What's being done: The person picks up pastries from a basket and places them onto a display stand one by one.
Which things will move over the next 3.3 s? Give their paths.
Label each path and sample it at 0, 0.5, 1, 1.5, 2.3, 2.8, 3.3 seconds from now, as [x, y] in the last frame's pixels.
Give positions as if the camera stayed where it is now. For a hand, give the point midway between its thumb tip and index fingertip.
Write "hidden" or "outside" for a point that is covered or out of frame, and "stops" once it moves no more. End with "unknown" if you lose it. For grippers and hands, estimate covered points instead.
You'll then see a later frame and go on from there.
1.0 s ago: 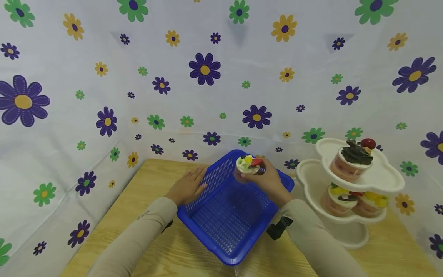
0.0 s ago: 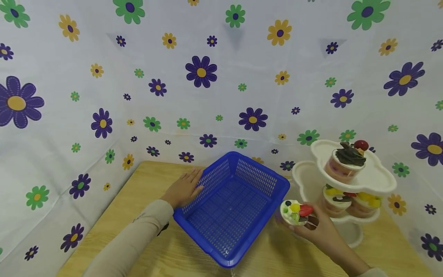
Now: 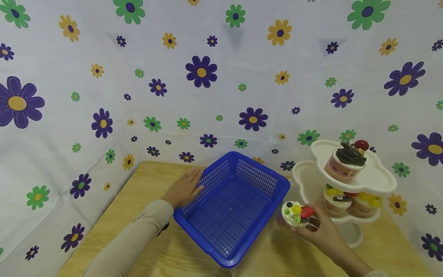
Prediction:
fruit-topped cream cupcake: [295, 215] [301, 230] [308, 225] [329, 229] [348, 230] stops
right hand: [294, 214] [301, 227] [307, 221] [325, 224] [343, 222] stops

